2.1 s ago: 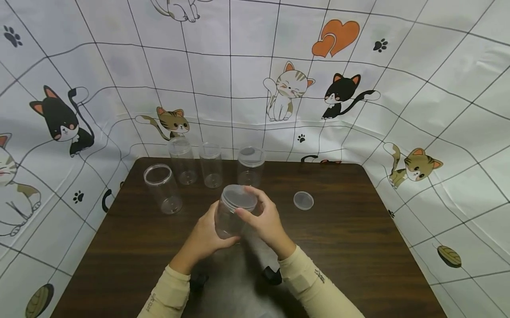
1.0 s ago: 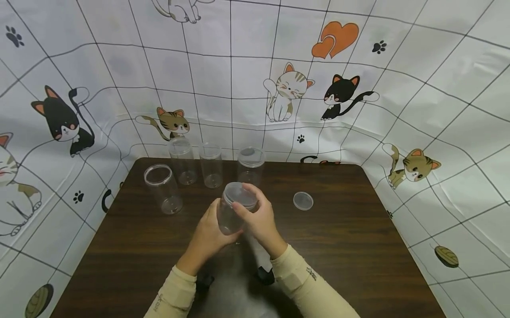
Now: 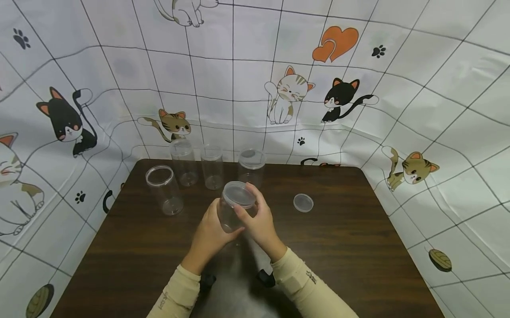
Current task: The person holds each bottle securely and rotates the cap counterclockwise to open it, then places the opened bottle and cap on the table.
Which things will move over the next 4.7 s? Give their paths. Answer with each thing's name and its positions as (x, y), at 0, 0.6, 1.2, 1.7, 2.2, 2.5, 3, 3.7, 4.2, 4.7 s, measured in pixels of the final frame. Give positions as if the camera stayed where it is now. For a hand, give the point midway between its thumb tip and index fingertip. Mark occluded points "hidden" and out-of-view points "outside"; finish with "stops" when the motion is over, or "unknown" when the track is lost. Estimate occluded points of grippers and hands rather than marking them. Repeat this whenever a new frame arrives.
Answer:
clear plastic jar: (233, 212) (233, 224) (226, 212) (227, 218) (227, 220) (227, 213) (229, 222) (226, 213) (228, 222) (228, 218)
left hand: (231, 213) (234, 225) (224, 214) (227, 219) (228, 221) (225, 214) (230, 224) (225, 214) (230, 224) (228, 220)

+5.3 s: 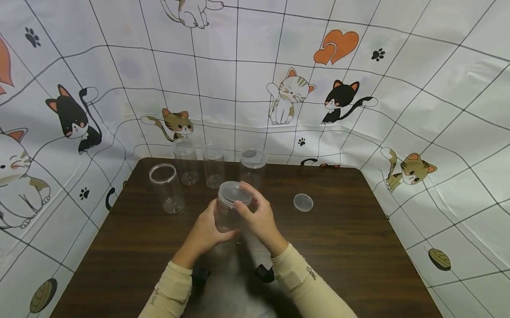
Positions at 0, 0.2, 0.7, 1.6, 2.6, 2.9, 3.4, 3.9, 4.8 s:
right hand: (234, 193) (237, 197) (244, 189) (233, 199) (231, 196) (234, 200) (242, 192) (232, 196) (237, 195)

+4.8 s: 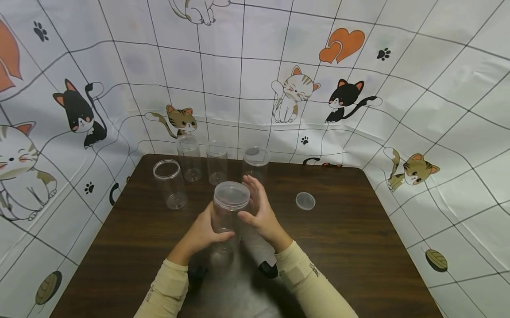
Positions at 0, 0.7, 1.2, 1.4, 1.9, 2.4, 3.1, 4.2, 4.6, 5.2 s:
translucent round lid: (232, 194) (227, 192) (235, 201) (235, 198) (228, 193) (234, 200) (228, 190) (235, 195) (232, 195) (220, 215)
right hand: (241, 192) (231, 196) (234, 197) (239, 193) (232, 198) (232, 199) (242, 193) (245, 192) (240, 197) (236, 202)

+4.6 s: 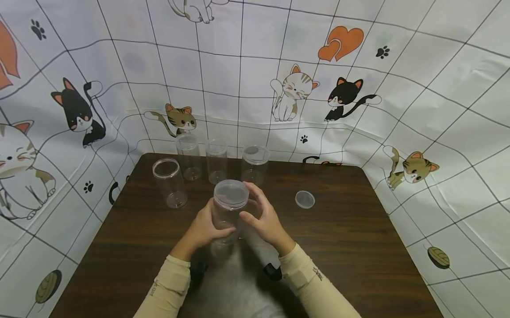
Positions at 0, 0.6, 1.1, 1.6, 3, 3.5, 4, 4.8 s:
clear plastic jar: (228, 214) (234, 215) (232, 214) (219, 213) (202, 203) (197, 198) (202, 190) (204, 184)
translucent round lid: (231, 193) (220, 214) (231, 214) (265, 189) (279, 192) stops
left hand: (227, 212) (232, 218) (230, 214) (219, 210) (201, 205) (195, 202) (200, 196) (203, 192)
right hand: (240, 196) (235, 201) (229, 209) (265, 190) (272, 190) (262, 176) (255, 165) (256, 170)

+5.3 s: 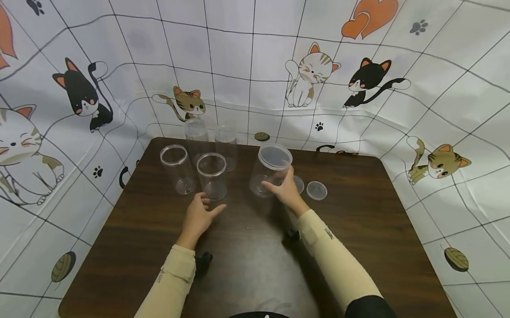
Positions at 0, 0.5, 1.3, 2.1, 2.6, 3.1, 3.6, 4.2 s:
wide clear plastic jar: (269, 172) (268, 197) (266, 215) (264, 207) (264, 214) (268, 201) (269, 207) (265, 200)
large translucent round lid: (275, 156) (268, 177) (262, 201) (260, 195) (262, 200) (267, 190) (272, 192) (264, 190)
left hand: (213, 198) (239, 195) (259, 198) (259, 194) (255, 199) (264, 191) (250, 190) (254, 192)
right hand: (271, 173) (270, 192) (265, 210) (262, 206) (264, 211) (269, 203) (270, 205) (264, 203)

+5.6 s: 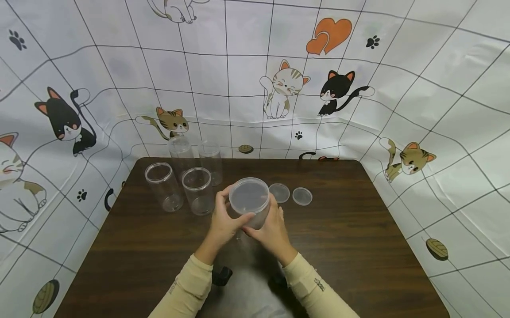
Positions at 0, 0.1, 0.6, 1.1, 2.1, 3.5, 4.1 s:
wide clear plastic jar: (252, 206) (252, 205) (254, 212) (250, 214) (248, 226) (251, 232) (251, 207)
large translucent round lid: (249, 195) (249, 194) (254, 195) (248, 199) (247, 206) (249, 212) (247, 195)
left hand: (242, 199) (242, 198) (227, 195) (238, 198) (228, 200) (236, 206) (242, 197)
right hand: (252, 210) (251, 209) (252, 210) (251, 212) (249, 219) (252, 224) (250, 211)

